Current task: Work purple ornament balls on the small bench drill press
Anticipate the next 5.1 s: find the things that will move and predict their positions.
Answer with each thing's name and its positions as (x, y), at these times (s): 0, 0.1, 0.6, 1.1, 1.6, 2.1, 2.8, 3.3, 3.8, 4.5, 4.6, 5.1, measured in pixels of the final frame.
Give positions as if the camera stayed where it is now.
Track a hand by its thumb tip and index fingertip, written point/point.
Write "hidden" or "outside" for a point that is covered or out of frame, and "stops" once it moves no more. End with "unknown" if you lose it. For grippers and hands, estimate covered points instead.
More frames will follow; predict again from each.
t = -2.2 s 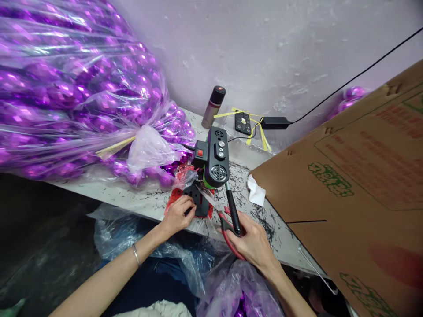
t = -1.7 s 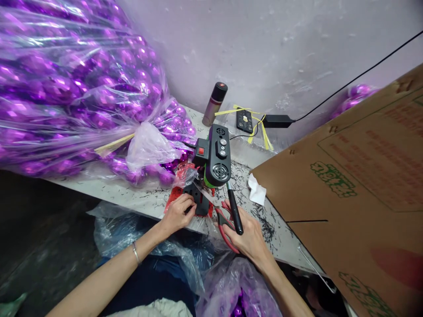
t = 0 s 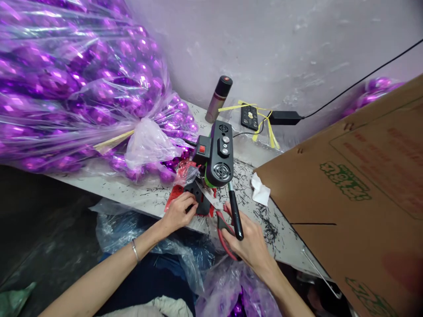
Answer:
red-handled scissors: (220, 217) (219, 217) (231, 223) (237, 229) (237, 239) (232, 237) (228, 247) (225, 245) (222, 247) (229, 247) (237, 246) (224, 222)
left hand: (197, 204)/(198, 209) (196, 204)/(197, 209) (197, 205)/(198, 209) (199, 198)/(202, 191) (203, 189)/(208, 189) (200, 189)/(207, 190) (203, 187)/(209, 190) (202, 186)/(209, 190) (200, 187)/(209, 190) (197, 183)/(202, 187) (195, 188)/(197, 191) (187, 213)/(192, 210)
right hand: (230, 226)/(225, 206) (228, 224)/(224, 205) (237, 229)/(231, 211) (234, 241)/(237, 220) (231, 248)/(234, 226) (224, 253)/(230, 228) (221, 259)/(228, 239) (218, 257)/(225, 237) (216, 261)/(222, 239) (223, 261)/(229, 240) (228, 258)/(236, 235) (219, 233)/(228, 211)

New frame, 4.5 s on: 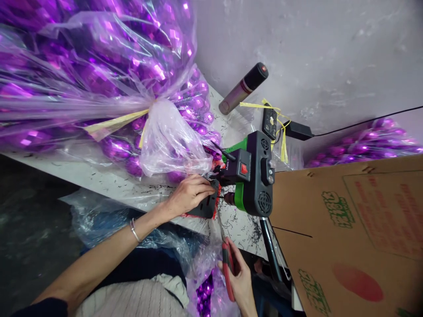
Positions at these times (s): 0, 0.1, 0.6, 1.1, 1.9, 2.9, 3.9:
red-handled scissors: (225, 247) (233, 246) (228, 227) (227, 233) (243, 208) (239, 217) hidden
left hand: (211, 190)/(214, 193) (209, 195)/(208, 197) (193, 216)/(197, 213) stops
right hand: (220, 260)/(225, 239) (225, 258)/(232, 235) (222, 239)/(232, 216) (217, 245)/(227, 224) (247, 205)/(250, 210) (241, 212)/(240, 210) unknown

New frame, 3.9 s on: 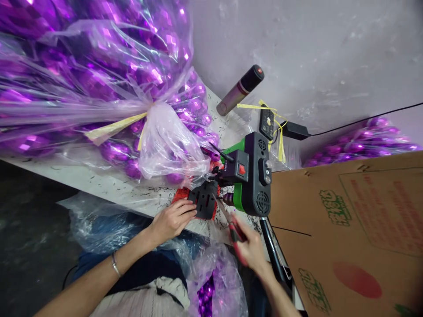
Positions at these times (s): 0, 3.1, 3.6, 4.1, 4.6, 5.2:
red-handled scissors: hidden hidden (222, 221) (235, 214) (230, 222) (238, 213)
left hand: (191, 216)/(198, 213) (192, 216)/(197, 213) (191, 216)/(198, 214) (208, 213)/(210, 199) (231, 203)/(228, 193) (231, 202)/(230, 194)

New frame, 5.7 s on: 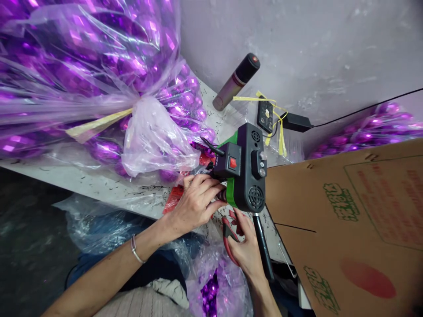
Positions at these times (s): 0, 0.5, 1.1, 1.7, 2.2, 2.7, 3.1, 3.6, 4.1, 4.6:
red-handled scissors: (225, 224) (224, 229) (223, 236) (226, 236) (227, 240) (225, 240) stops

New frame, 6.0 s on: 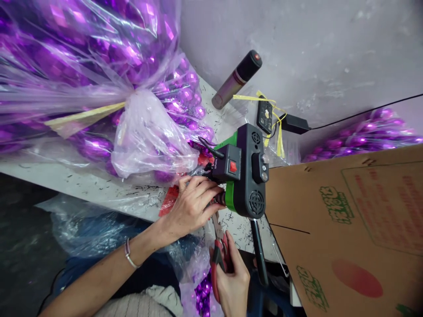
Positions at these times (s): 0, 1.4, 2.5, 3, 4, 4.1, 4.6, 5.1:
red-handled scissors: (219, 244) (222, 243) (221, 241) (222, 241) (227, 239) (225, 238) (224, 240) (221, 243)
left hand: (223, 201)/(221, 192) (226, 202)/(222, 191) (223, 200)/(221, 192) (221, 199)/(221, 191) (214, 198)/(214, 196) (214, 198)/(215, 198) (208, 200)/(210, 194) (206, 199)/(212, 195)
right hand: (213, 249)/(225, 233) (217, 244)/(230, 231) (213, 242)/(222, 227) (214, 243)/(221, 227) (220, 244)/(227, 231) (219, 244)/(226, 231) (217, 250)/(227, 232) (214, 251)/(224, 233)

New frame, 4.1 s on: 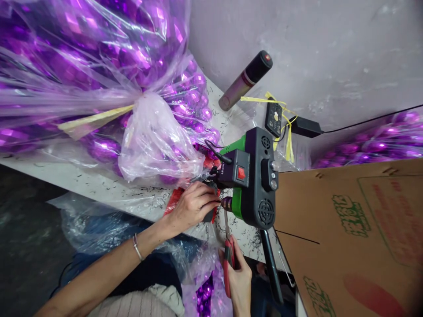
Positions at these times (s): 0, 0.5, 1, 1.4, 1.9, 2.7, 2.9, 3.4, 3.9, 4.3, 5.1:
red-handled scissors: (229, 243) (227, 245) (225, 248) (219, 251) (209, 253) (208, 257) (211, 258) (208, 257) (210, 255) (214, 247) (212, 249)
left hand: (218, 202)/(219, 202) (212, 204)/(215, 198) (211, 203)/(217, 199) (216, 200)/(216, 200) (216, 203)/(215, 204) (211, 196)/(211, 196) (211, 194)/(213, 193) (213, 197)/(214, 197) (206, 192)/(210, 192) (212, 198)/(214, 197) (213, 203)/(215, 202)
right hand: (222, 249)/(230, 236) (220, 255)/(230, 237) (217, 256)/(228, 238) (212, 259)/(222, 238) (204, 264)/(212, 241) (203, 269)/(212, 246) (204, 272)/(214, 248) (202, 270)/(211, 247) (202, 266)/(212, 245) (209, 259)/(220, 239) (214, 265)/(224, 244)

